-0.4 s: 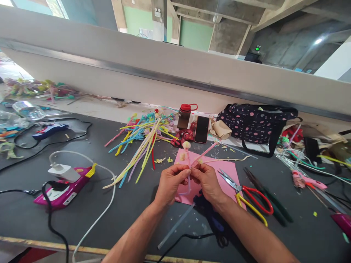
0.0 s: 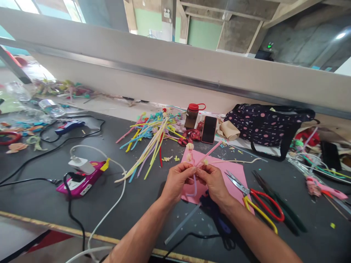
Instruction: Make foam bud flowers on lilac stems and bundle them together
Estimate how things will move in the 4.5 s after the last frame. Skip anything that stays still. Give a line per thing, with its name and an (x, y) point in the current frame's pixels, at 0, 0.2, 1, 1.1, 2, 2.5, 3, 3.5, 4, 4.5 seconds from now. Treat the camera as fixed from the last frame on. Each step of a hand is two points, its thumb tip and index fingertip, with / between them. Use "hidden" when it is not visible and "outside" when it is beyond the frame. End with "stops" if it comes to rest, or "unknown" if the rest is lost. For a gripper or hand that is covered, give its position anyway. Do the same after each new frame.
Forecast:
bunch of cream foam bud flowers on pink and lilac stems: (194, 167) (193, 166) (194, 170) (193, 171) (195, 173) (198, 172) (196, 170) (196, 168) (190, 167) (185, 160)
left hand: (196, 168)/(196, 171) (194, 166)/(193, 170) (196, 168)/(192, 172) (195, 167)/(191, 170) (199, 170)/(195, 175) (200, 174)/(199, 175) (198, 170)/(198, 175) (197, 170)/(196, 174) (192, 166)/(191, 169) (187, 162)/(185, 162)
right hand: (196, 169)/(198, 174) (196, 170)/(197, 174) (204, 170)/(199, 169) (201, 176)/(194, 174) (201, 173)/(199, 176) (203, 171)/(201, 173) (202, 173)/(200, 174) (202, 171)/(198, 169) (195, 177)/(192, 172) (197, 176)/(190, 168)

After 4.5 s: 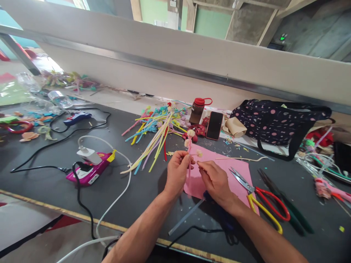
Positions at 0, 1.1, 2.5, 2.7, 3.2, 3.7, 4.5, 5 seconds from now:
bunch of cream foam bud flowers on pink and lilac stems: (190, 155) (207, 161) stops
left hand: (192, 157)/(190, 157) (203, 165)/(203, 163) (205, 168)/(202, 173) (204, 167)/(201, 171) (204, 168)/(204, 172) (201, 167)/(201, 171) (204, 170)/(205, 171) (205, 168)/(204, 173)
right hand: (202, 171)/(195, 163) (205, 163)/(206, 161) (204, 168)/(204, 168) (204, 167)/(204, 167) (206, 166)/(207, 165) (204, 167)/(207, 164) (207, 168)/(209, 170) (207, 166)/(211, 171)

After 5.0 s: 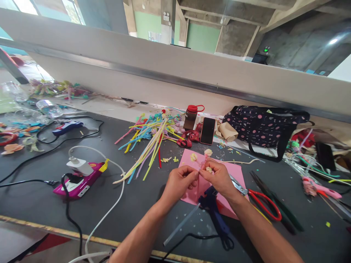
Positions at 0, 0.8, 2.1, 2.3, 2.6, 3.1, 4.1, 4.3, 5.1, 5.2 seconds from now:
bunch of cream foam bud flowers on pink and lilac stems: (201, 168) (199, 168) (191, 162) (191, 162) (197, 171) (203, 171) (201, 171) (192, 162) (187, 158) (190, 159)
left hand: (198, 173)/(198, 178) (198, 175)/(193, 177) (189, 167)/(187, 170) (188, 167)/(187, 169) (190, 173)/(194, 173) (196, 175)/(197, 177) (197, 176)/(197, 176) (189, 166)/(188, 167) (186, 163)/(186, 164) (187, 164)/(187, 164)
right hand: (201, 171)/(205, 176) (199, 174)/(201, 176) (195, 173)/(194, 175) (196, 177)/(194, 178) (206, 179)/(201, 176) (202, 164)/(203, 168) (201, 166)/(202, 169) unknown

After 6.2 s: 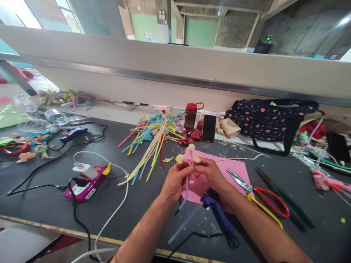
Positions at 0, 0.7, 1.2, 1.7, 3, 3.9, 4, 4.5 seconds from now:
left hand: (193, 168)/(191, 164) (194, 169)/(193, 167) (193, 167)/(191, 165) (192, 166)/(190, 166) (195, 170)/(192, 174) (191, 167)/(190, 169) (188, 164)/(187, 165) (188, 165)/(187, 165)
right hand: (193, 168)/(192, 167) (194, 169)/(195, 166) (194, 166)/(195, 165) (193, 166)/(193, 165) (194, 170)/(195, 170) (197, 170)/(196, 164) (199, 168)/(200, 160) (184, 178)/(188, 184)

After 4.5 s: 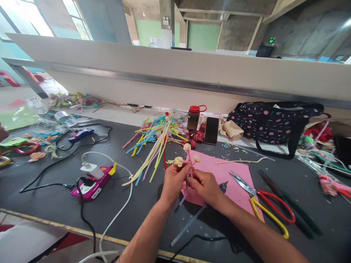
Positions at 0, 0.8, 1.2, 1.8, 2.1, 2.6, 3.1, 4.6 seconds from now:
bunch of cream foam bud flowers on pink and lilac stems: (188, 165) (187, 170) (190, 166) (182, 161) (183, 161) (186, 163) (203, 176) (200, 165)
left hand: (192, 166)/(190, 167) (195, 172)/(192, 176) (194, 170)/(191, 174) (187, 161)/(186, 166) (187, 162)/(189, 166) (193, 166)/(190, 172) (207, 185)/(200, 188) (196, 168)/(193, 160)
right hand: (188, 179)/(191, 185) (188, 182)/(187, 193) (186, 181)/(188, 193) (189, 184)/(191, 194) (191, 172)/(184, 182) (189, 189)/(191, 198) (208, 171)/(207, 169) (205, 162)/(205, 162)

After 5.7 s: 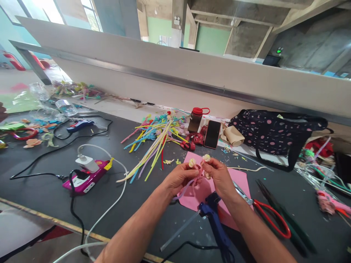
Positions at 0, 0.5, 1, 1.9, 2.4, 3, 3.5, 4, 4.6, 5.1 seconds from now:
bunch of cream foam bud flowers on pink and lilac stems: (200, 170) (194, 166) (192, 168) (196, 176) (192, 174) (191, 173) (193, 171) (194, 171) (191, 169) (193, 173)
cream pipe cleaner: (246, 169) (246, 169) (246, 169) (246, 169) (246, 169) (243, 172) hidden hidden hidden (243, 178)
left hand: (201, 173)/(201, 171) (196, 167)/(194, 165) (193, 169)/(194, 166) (196, 179)/(198, 175) (197, 175)/(196, 174) (196, 171)/(196, 171) (198, 172)/(196, 170) (198, 173)/(197, 170) (195, 166)/(195, 166) (194, 175)/(198, 174)
right hand: (202, 165)/(203, 167) (206, 162)/(198, 167) (199, 172)/(195, 169) (198, 175)/(198, 172) (217, 167)/(213, 162) (216, 163)/(215, 165) (201, 170)/(202, 173) (201, 170)/(201, 173) (199, 172)/(199, 175) (204, 169)/(203, 173)

